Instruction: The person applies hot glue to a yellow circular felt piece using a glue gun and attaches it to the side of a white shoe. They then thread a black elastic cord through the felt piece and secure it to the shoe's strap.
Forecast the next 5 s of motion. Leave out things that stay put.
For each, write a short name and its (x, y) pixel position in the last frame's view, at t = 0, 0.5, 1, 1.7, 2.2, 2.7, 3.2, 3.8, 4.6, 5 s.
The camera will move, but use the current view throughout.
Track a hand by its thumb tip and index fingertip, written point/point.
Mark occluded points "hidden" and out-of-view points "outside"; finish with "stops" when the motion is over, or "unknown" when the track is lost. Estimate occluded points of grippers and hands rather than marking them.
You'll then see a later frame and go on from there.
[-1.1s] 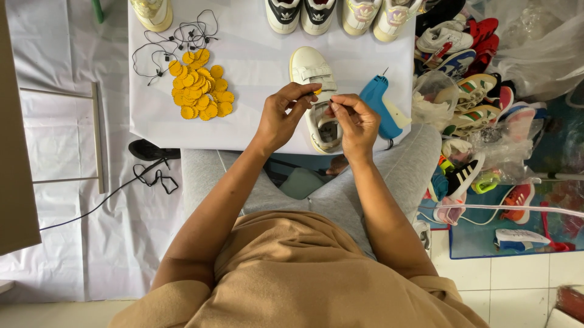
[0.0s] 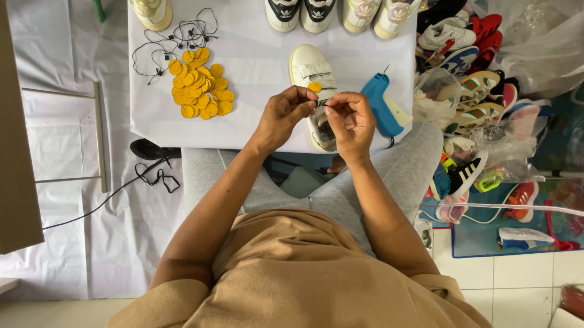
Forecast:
yellow round felt tag: (314, 87) (314, 88) (314, 87) (314, 88) (313, 88) (314, 89) (315, 90) (312, 91) (312, 79) (307, 76)
left hand: (313, 104)/(316, 98) (310, 103)/(318, 97) (309, 102)/(311, 97) (316, 107)/(318, 103) (316, 106)/(317, 102) (316, 108)/(318, 104) (316, 112)/(319, 107) (297, 114)/(300, 107) (306, 85)/(306, 76) (299, 74)/(297, 67)
right hand: (327, 107)/(336, 98) (327, 107)/(330, 100) (324, 108)/(330, 99) (326, 108)/(333, 101) (325, 109)/(333, 101) (325, 110)/(333, 101) (321, 111)/(331, 100) (346, 108)/(346, 101) stops

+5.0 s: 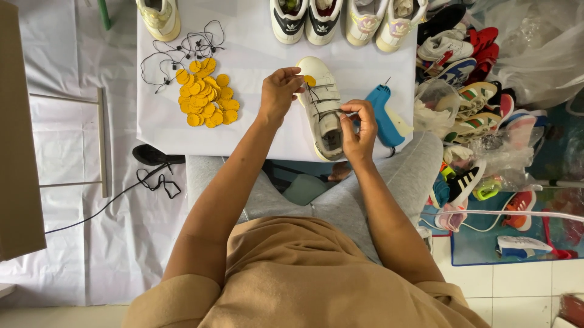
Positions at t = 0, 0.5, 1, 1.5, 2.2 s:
yellow round felt tag: (309, 81) (308, 93) (307, 104) (304, 104) (329, 102)
white velcro-strap sneaker: (322, 108) (322, 108) (324, 110) (324, 112) (323, 120)
left hand: (301, 80)/(300, 73) (294, 98)/(293, 92) (306, 120)/(302, 109) (308, 112)/(302, 101) (315, 92)/(313, 76)
right hand: (343, 113)/(341, 109) (341, 113)/(346, 103) (340, 127)/(349, 112) (340, 134)/(346, 121) (339, 146)/(348, 135)

